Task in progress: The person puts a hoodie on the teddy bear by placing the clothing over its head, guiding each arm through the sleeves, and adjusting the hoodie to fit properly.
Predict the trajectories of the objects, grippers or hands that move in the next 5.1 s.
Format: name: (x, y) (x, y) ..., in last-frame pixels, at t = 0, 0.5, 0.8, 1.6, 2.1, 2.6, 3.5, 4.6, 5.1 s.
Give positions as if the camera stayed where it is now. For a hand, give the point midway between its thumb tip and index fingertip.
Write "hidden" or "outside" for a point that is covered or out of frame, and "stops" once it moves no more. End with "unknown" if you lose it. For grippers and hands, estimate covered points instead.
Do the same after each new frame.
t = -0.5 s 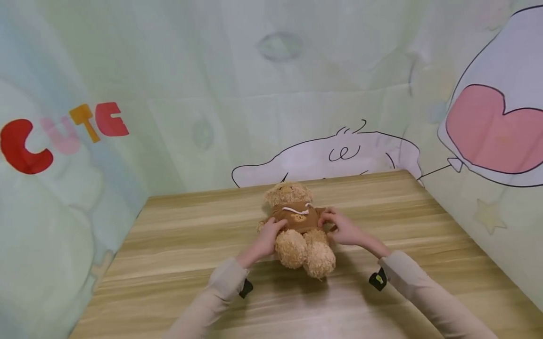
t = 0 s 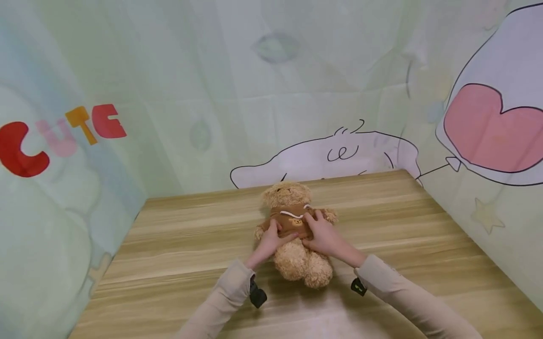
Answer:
left hand: (279, 231) (271, 224) (272, 216) (266, 226) (268, 223) (271, 218) (279, 219) (276, 230) (269, 221)
right hand: (292, 232) (296, 225) (302, 207) (303, 217) (301, 218) (299, 217) (298, 214) (310, 228) (311, 217)

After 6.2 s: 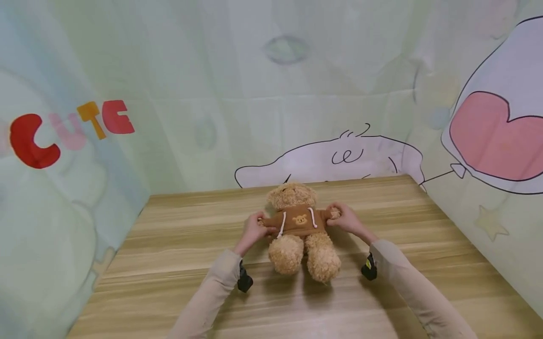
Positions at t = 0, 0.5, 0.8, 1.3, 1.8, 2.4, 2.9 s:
left hand: (263, 225) (265, 222) (267, 220) (279, 231) (280, 235) (273, 236) unknown
right hand: (316, 216) (315, 214) (317, 211) (310, 231) (308, 231) (305, 228) unknown

